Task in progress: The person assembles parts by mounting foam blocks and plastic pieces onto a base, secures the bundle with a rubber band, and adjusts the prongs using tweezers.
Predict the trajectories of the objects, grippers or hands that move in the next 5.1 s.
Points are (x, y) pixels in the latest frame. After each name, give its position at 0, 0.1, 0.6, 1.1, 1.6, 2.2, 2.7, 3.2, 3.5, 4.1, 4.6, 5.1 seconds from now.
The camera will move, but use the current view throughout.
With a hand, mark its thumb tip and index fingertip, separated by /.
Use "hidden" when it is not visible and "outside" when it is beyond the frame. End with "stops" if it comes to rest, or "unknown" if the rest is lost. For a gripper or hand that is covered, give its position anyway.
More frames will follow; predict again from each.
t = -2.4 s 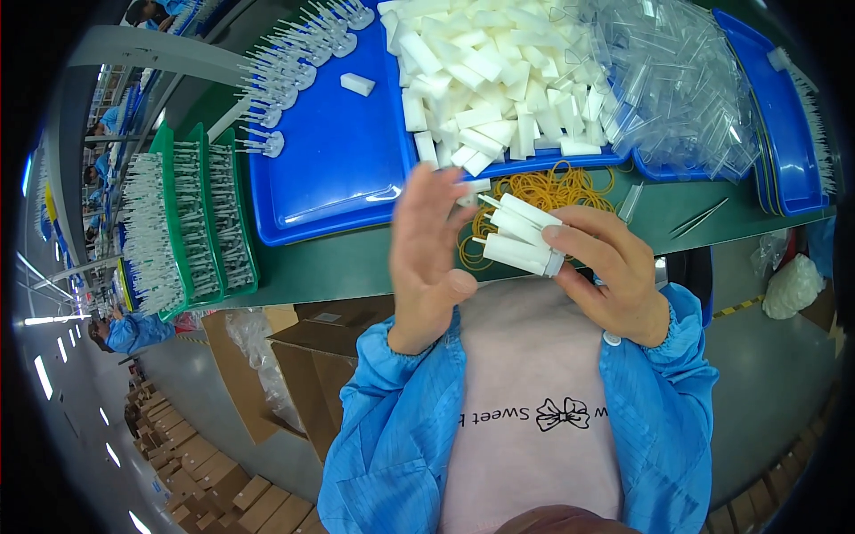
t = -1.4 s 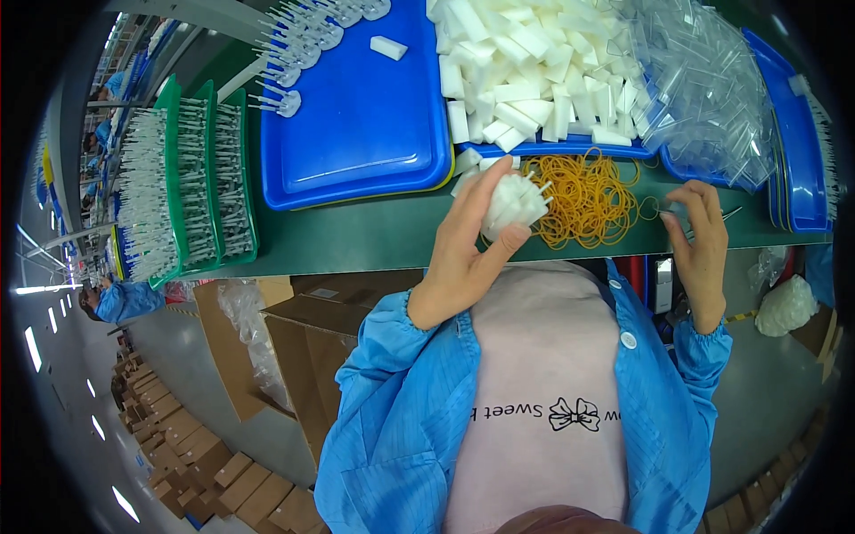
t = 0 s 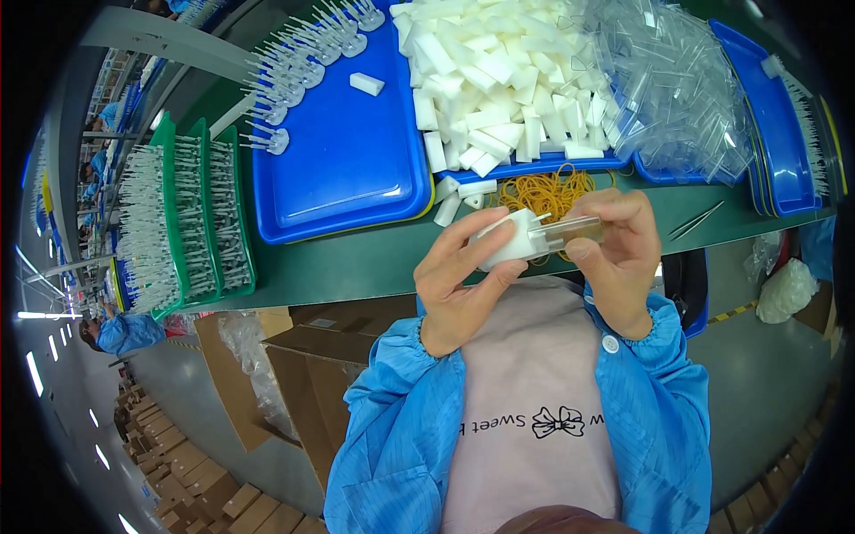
pronged base with white foam blocks: (509, 238) (509, 236) (514, 235) (516, 223) (532, 228) (519, 214) (521, 214) (542, 215) (543, 218) (549, 223) (554, 224) (534, 203)
clear plastic piece: (564, 232) (558, 228) (553, 245) (559, 214) (550, 229) hidden hidden hidden hidden hidden hidden hidden
clear plastic piece: hidden hidden hidden hidden hidden hidden hidden (607, 172) (603, 168) (594, 187) (598, 184) (582, 195)
left hand: (521, 264)/(510, 225) (518, 263)/(509, 225) (523, 260)/(515, 222) (496, 244)/(487, 203) (512, 253)/(496, 214) (492, 236)/(483, 192) (489, 235)/(485, 193) (527, 252)/(504, 191) (532, 260)/(509, 202) (536, 267)/(535, 217) (538, 264)/(547, 219) (519, 237)/(497, 183)
right hand: (560, 252)/(588, 215) (559, 251)/(584, 209) (547, 257)/(575, 230) (585, 215)/(590, 193) (565, 234)/(574, 218) (653, 153)/(646, 130) (633, 139)/(629, 119) (616, 175)/(629, 141) (614, 170)/(627, 144) (614, 192)/(618, 157) (610, 187)/(613, 151) (605, 188)/(607, 171)

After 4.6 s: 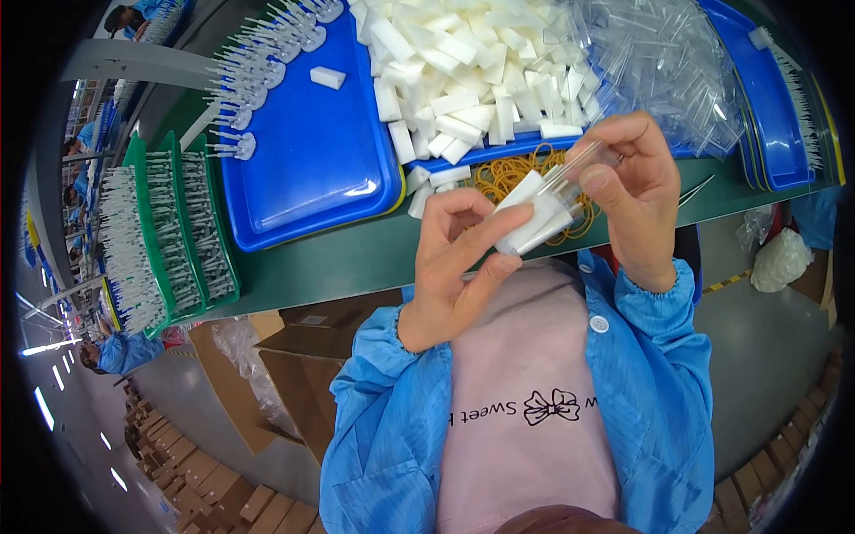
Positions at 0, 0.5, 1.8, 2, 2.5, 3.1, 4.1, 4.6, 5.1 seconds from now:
pronged base with white foam blocks: (532, 215) (510, 192) (481, 188) (489, 191) (525, 213) (531, 218) (516, 193) (515, 196) (523, 213)
clear plastic piece: (577, 171) (560, 182) hidden hidden hidden hidden hidden hidden hidden
clear plastic piece: hidden hidden (611, 178) (619, 175) (641, 168) (600, 176) (579, 175) (567, 192) (542, 216)
left hand: (517, 258)/(523, 210) (496, 229)/(469, 174) (461, 225)/(442, 181) (466, 227)/(447, 182) (509, 258)/(485, 221) (518, 266)/(494, 234) (501, 235)/(482, 184) (495, 227)/(473, 173) (507, 253)/(489, 206)
right hand: (590, 176)/(592, 133) (585, 173)/(587, 155) (627, 184)/(619, 167) (623, 192)/(617, 177) (640, 179)/(640, 145) (609, 167)/(620, 132) (598, 167)/(592, 139) (582, 189)/(593, 173) (552, 219)/(564, 204)

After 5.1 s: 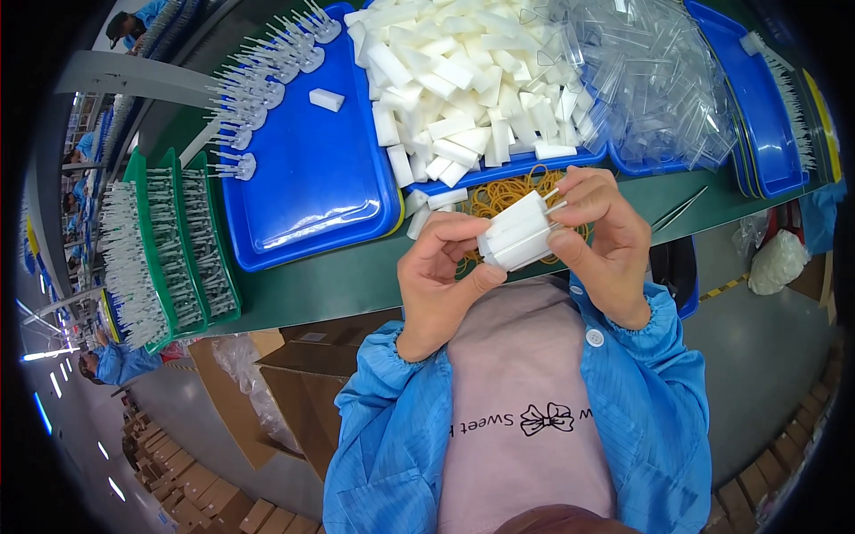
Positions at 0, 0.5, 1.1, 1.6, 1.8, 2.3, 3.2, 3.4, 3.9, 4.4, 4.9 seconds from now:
pronged base with white foam blocks: (518, 232) (498, 211) (508, 218) (519, 219) (518, 219) (526, 219) (523, 213) (530, 222) (498, 198) (501, 201) (534, 232)
clear plastic piece: hidden (572, 104) (581, 151) (569, 178) (565, 183) (558, 194) (549, 219) (547, 232) hidden hidden hidden
left hand: (504, 272)/(485, 227) (482, 250)/(455, 194) (504, 265)/(467, 211) (504, 268)/(489, 216) (502, 267)/(504, 223) (506, 265)/(514, 222) (505, 261)/(474, 207) (515, 272)/(486, 220) (474, 240)/(443, 181) (472, 237)/(450, 180) (515, 277)/(487, 197)
right hand: (546, 238)/(558, 223) (564, 115)/(565, 96) (598, 151)/(608, 103) (591, 164)/(584, 144) (586, 174)/(586, 146) (566, 185)/(571, 155) (572, 211)/(581, 197) (568, 227)/(574, 214) (632, 81)/(611, 54) (637, 89)/(633, 76) (627, 196)/(627, 107)

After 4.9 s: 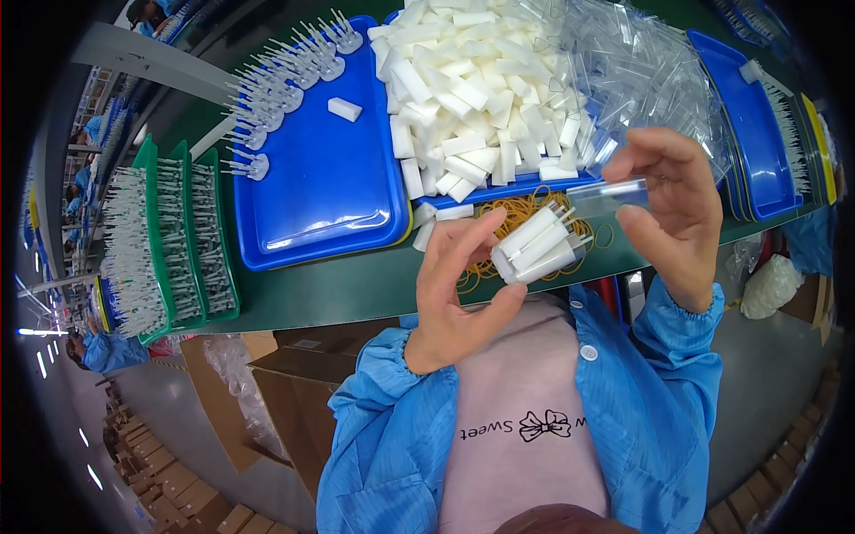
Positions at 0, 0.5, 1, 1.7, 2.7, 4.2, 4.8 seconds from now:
pronged base with white foam blocks: (537, 247) (538, 251) (541, 255) (544, 263) (541, 260) (350, 260) (386, 260)
clear plastic piece: (608, 198) (589, 209) (593, 226) (592, 245) (545, 202) hidden hidden
left hand: (516, 289)/(496, 212) (519, 293)/(513, 225) (521, 297)/(525, 239) (521, 301)/(541, 253) (530, 265)/(561, 237) (350, 252)/(353, 219) (430, 257)/(401, 233)
right hand: (625, 215)/(628, 134) (609, 223)/(611, 139) (607, 245)/(617, 184) (611, 265)/(627, 204) (542, 321)/(549, 177) (472, 233)/(464, 227) (468, 224)/(472, 220)

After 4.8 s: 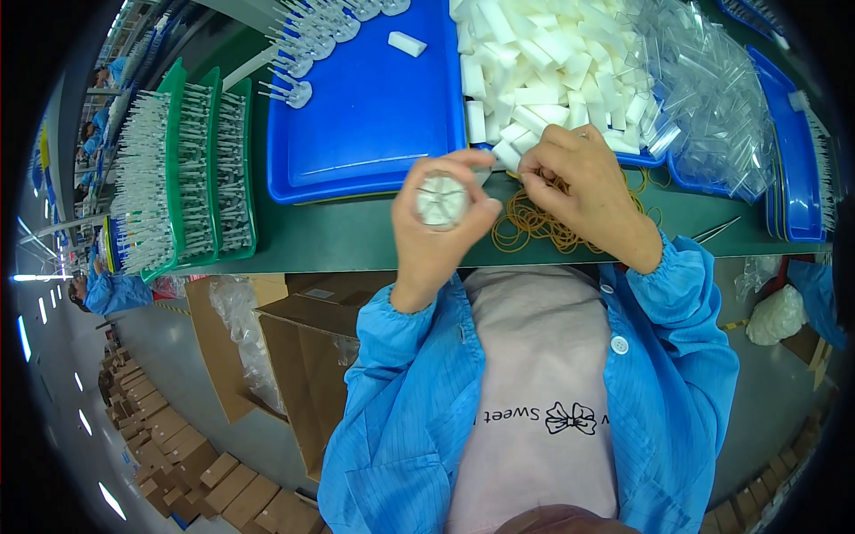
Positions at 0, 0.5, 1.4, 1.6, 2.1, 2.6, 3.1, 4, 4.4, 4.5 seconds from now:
pronged base with white foam blocks: (441, 202) (489, 190) (550, 181) (549, 226) (587, 231) (624, 231) (601, 199) (603, 220) (595, 212) (575, 205)
yellow rubber band: (549, 179) (568, 141) (624, 248) (605, 247) (603, 224) (601, 205) (599, 190) (603, 220) (579, 199) (572, 193)
left hand: (490, 205)/(463, 174) (495, 212)/(528, 142) (553, 182)/(570, 145) (587, 294)/(573, 224) (565, 212)/(615, 144) (608, 236)/(651, 156) (597, 235)/(593, 136) (603, 276)/(600, 143) (592, 254)/(578, 137) (574, 230)/(550, 134)
right hand: (531, 179)/(535, 176) (619, 108)/(606, 124) (624, 283)/(637, 270) (715, 273)/(664, 259) (599, 254)/(590, 211) (605, 235)/(614, 194) (606, 245)/(633, 175) (630, 241)/(668, 152) (624, 261)/(643, 148) (603, 264)/(604, 154)

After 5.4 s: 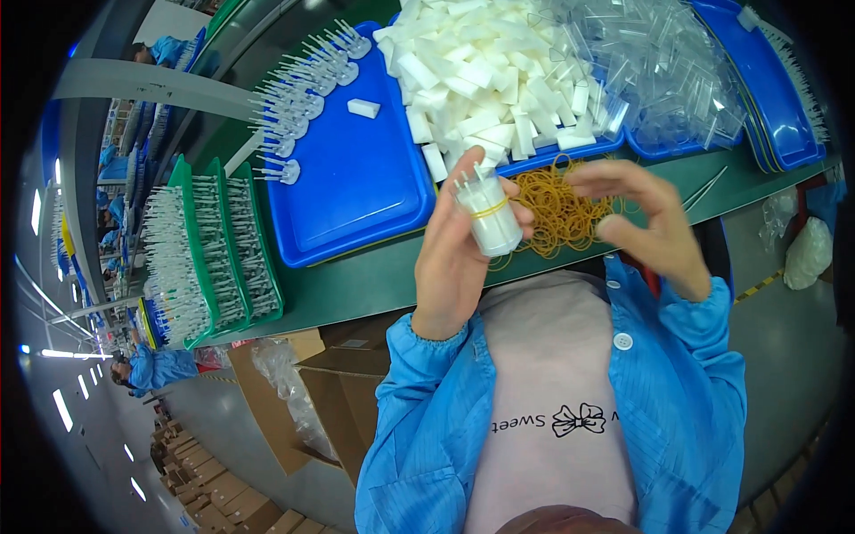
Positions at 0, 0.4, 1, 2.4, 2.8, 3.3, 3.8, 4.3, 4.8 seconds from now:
pronged base with white foam blocks: (489, 214) (486, 230) (500, 223) (565, 250) (558, 247) (552, 239) (560, 242) (560, 239) (553, 231)
yellow rubber band: (489, 210) (485, 228) (500, 217) (563, 256) (556, 253) (550, 243) (558, 249) (557, 244) (550, 235)
metal tweezers: (704, 188) (704, 188) hidden (630, 181) (629, 182) (624, 176) stops
left hand: (464, 206)/(477, 154) (447, 188)/(510, 173) (447, 192)/(515, 174) (569, 262)/(576, 214) (573, 265)/(559, 205) (569, 256)/(548, 192) (572, 255)/(565, 205) (573, 255)/(565, 203) (568, 248)/(552, 189)
right hand: (598, 227)/(583, 173) (720, 198)/(712, 177) (721, 205)/(721, 199) (617, 198)/(602, 197) (617, 191)/(602, 189) (599, 191)/(592, 193) (613, 191)/(599, 199) (620, 180)/(605, 178) (597, 192)/(593, 192)

